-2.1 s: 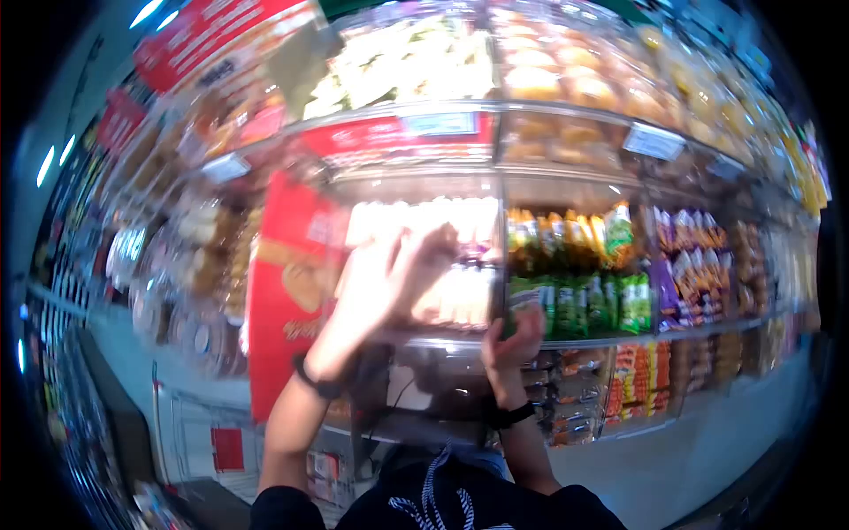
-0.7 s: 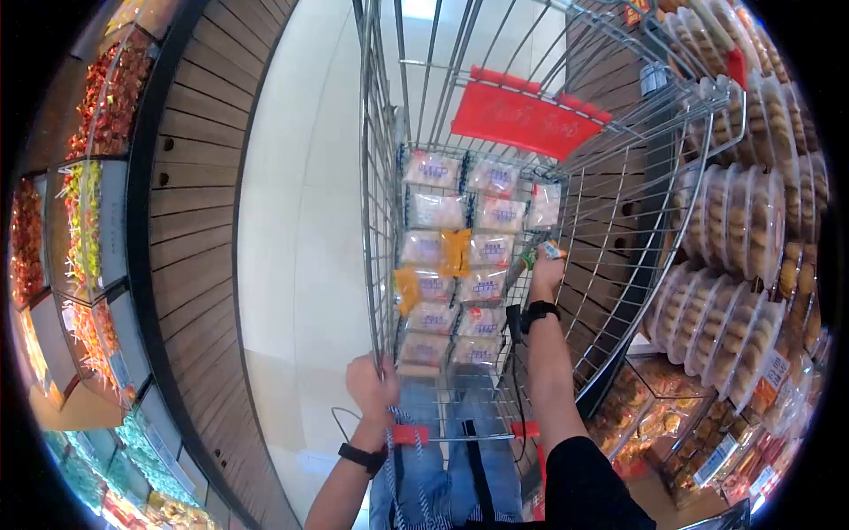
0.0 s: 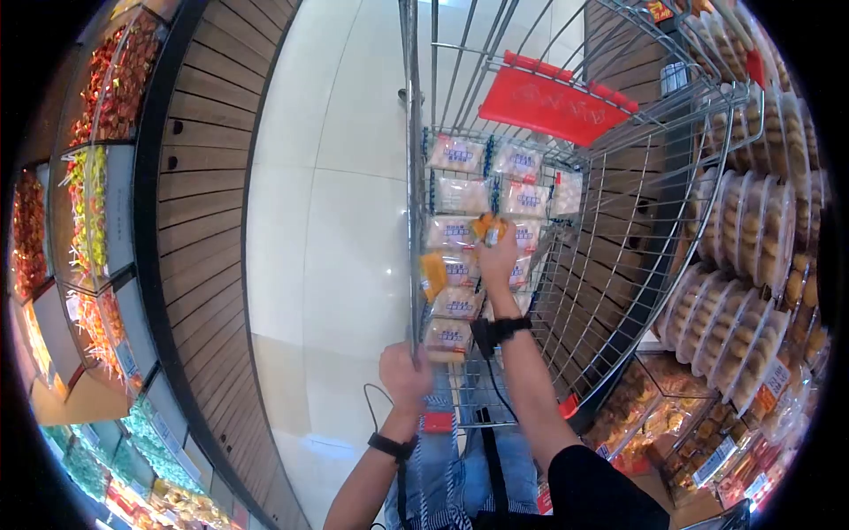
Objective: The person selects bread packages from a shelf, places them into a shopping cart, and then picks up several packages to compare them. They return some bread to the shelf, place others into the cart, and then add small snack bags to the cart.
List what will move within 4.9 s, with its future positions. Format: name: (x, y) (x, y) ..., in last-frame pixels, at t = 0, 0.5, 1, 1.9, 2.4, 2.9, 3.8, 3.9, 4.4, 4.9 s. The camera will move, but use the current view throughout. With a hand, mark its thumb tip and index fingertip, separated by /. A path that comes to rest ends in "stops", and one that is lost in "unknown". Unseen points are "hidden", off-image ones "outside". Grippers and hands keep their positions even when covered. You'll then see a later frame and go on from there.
bunch of yellow-green snack bags: (490, 231) (438, 271) (434, 274) (503, 343) (582, 515) outside outside outside outside outside
left hand: (421, 349)/(413, 346) (421, 348)/(413, 345) (414, 350)/(408, 352) (424, 360)/(400, 354) (572, 521)/(573, 502) outside outside outside outside outside
right hand: (476, 242)/(500, 219) (424, 290)/(443, 257) (422, 288)/(446, 264) (504, 378)/(512, 360) (575, 528)/(594, 506) outside outside outside outside outside

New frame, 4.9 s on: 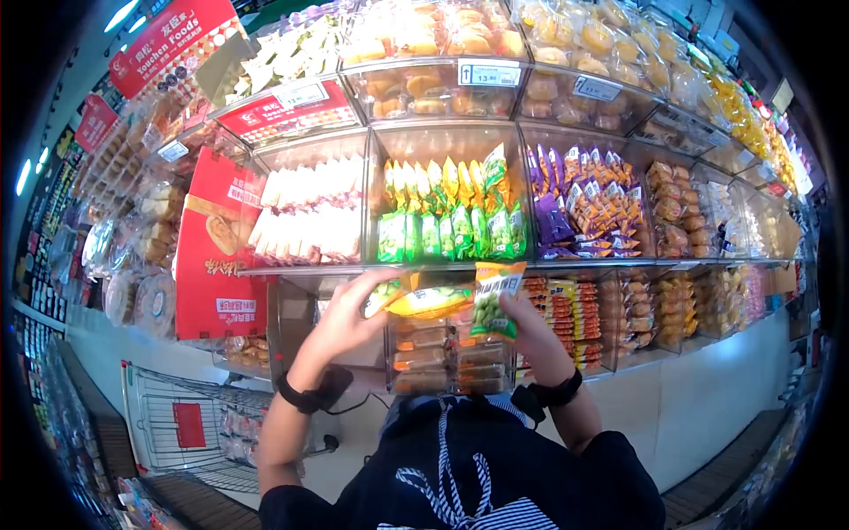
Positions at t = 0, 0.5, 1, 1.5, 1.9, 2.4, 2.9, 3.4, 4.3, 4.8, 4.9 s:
bunch of yellow-green snack bags: (448, 299) (414, 344) (425, 315) (433, 317) (432, 307) (438, 307) (448, 296) (458, 219) (412, 163) (404, 173) (404, 173)
left hand: (379, 311)/(400, 271) (403, 314)/(410, 286) (412, 345)/(397, 295) (406, 304)/(411, 274) (431, 314)/(414, 271) (433, 297)/(431, 277) (465, 314)/(454, 268) (466, 228)/(461, 196) (396, 158)/(391, 145) (380, 204)/(378, 172) (355, 272)/(353, 240)
right hand: (496, 300)/(474, 286) (409, 364)/(405, 319) (414, 330)/(433, 289) (420, 327)/(424, 288) (429, 311)/(445, 274) (447, 300)/(455, 269) (494, 265)/(468, 249) (475, 212)/(478, 196) (411, 162)/(427, 159) (437, 170)/(449, 170) (448, 190)/(457, 187)

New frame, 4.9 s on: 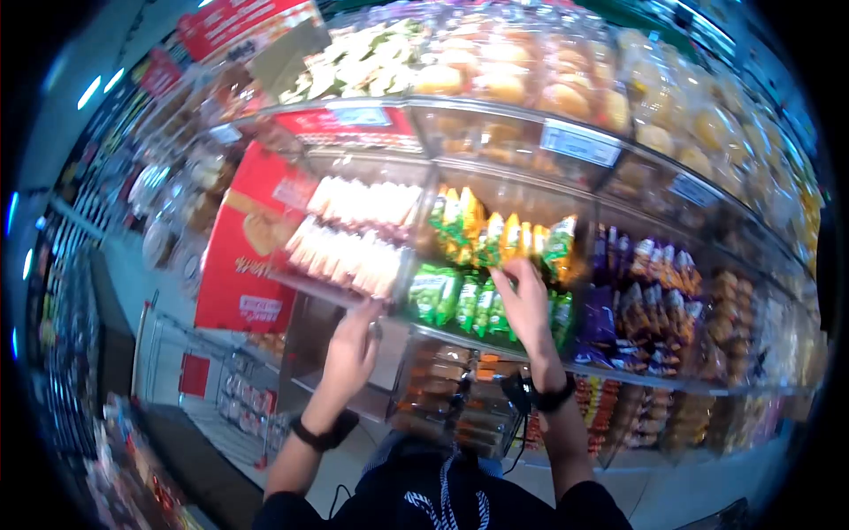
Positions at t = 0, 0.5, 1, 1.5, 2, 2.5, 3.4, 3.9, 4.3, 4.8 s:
pair of white bread packages: hidden (274, 410) (274, 410) (274, 412) (295, 419) (280, 411) (272, 405) (378, 455) (464, 436) (475, 439)
slim wrapped bread roll: hidden hidden (279, 445) (279, 445) (279, 445) (279, 445) (258, 437) (237, 366) (324, 286) (353, 237)
left hand: (372, 337)/(377, 306) (299, 464)/(301, 459) (257, 448)/(256, 446) (260, 450)/(258, 451) (262, 452)/(260, 452) (261, 452)/(258, 452) (262, 436)/(263, 437) (236, 385)/(231, 380) (322, 305)/(325, 281) (359, 212)/(370, 214)
right hand: (496, 272)/(508, 268) (302, 386)/(303, 382) (205, 425)/(205, 420) (263, 411)/(254, 406) (284, 424)/(281, 419) (271, 416)/(267, 410) (242, 421)/(248, 403) (332, 469)/(355, 461) (433, 463)/(468, 446) (436, 466)/(471, 452)

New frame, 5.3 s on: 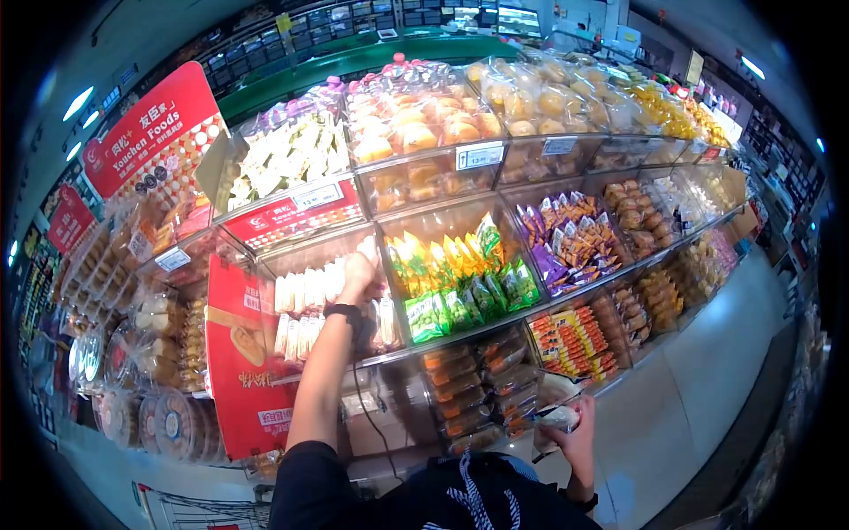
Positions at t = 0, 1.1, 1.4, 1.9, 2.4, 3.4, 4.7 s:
pair of white bread packages: (557, 409) (449, 393) (396, 396) (366, 410) (382, 398) (385, 385) (375, 408)
left hand: (377, 250)/(367, 263) (441, 380)/(435, 354) (366, 389)/(367, 366) (373, 415)/(343, 382) (352, 413)/(354, 381) (337, 401)/(352, 376) (326, 406)/(348, 391)
right hand: (543, 431)/(565, 405) (461, 411)/(459, 374) (408, 395)/(415, 362) (397, 372)/(370, 368) (405, 403)/(391, 362) (432, 364)/(390, 370) (417, 395)/(401, 375)

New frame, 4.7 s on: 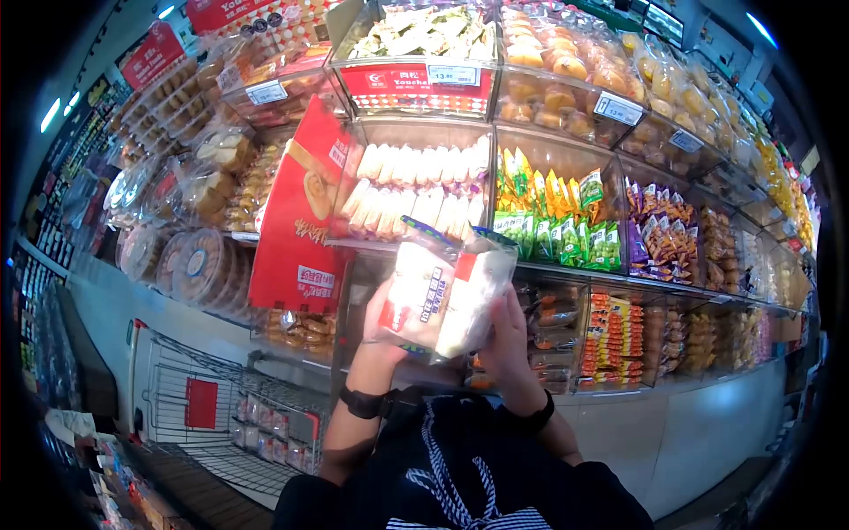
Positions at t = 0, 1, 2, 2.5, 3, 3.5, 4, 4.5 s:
pair of white bread packages: (446, 294) (447, 300) (414, 312) (400, 339) (386, 353) (445, 348) (481, 343) (555, 392)
left hand: (391, 275)/(423, 266) (406, 285)/(414, 254) (414, 327)/(372, 267) (408, 352)/(358, 297) (385, 354)/(359, 323) (442, 368)/(441, 353) (463, 344)/(464, 336) (536, 393)/(546, 360)
right hand: (498, 296)/(485, 271) (489, 281)/(449, 271) (431, 338)/(442, 316) (433, 329)/(416, 330) (408, 333)/(387, 329) (470, 350)/(454, 343) (484, 351)/(480, 336) (551, 392)/(562, 370)

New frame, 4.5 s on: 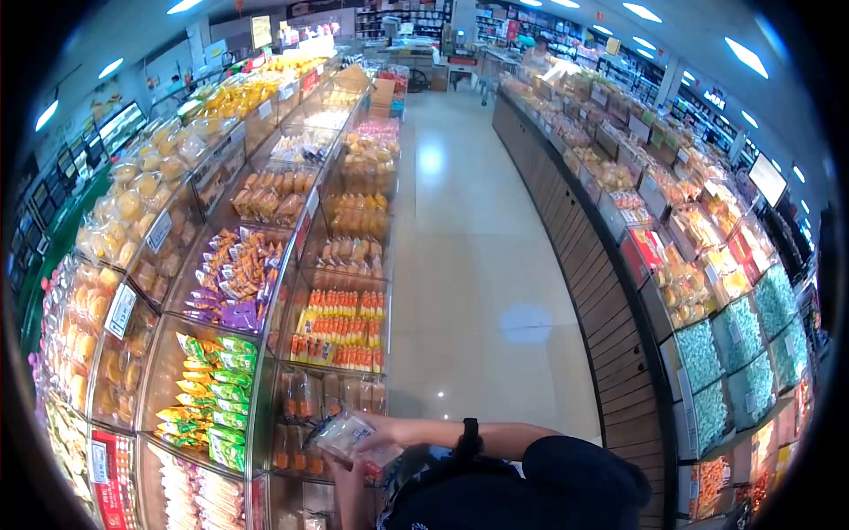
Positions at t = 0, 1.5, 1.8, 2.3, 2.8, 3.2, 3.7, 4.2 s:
pair of white bread packages: (356, 443) outside outside outside outside outside outside outside
left hand: (361, 455)/(333, 438) outside/(321, 526) outside outside outside outside outside outside
right hand: (356, 447)/(340, 425) (364, 486)/(358, 471) (371, 481)/(361, 469) (367, 475)/(357, 464) (370, 464)/(360, 451) (371, 453)/(361, 440) (336, 471)/(336, 461) (328, 470)/(325, 459)

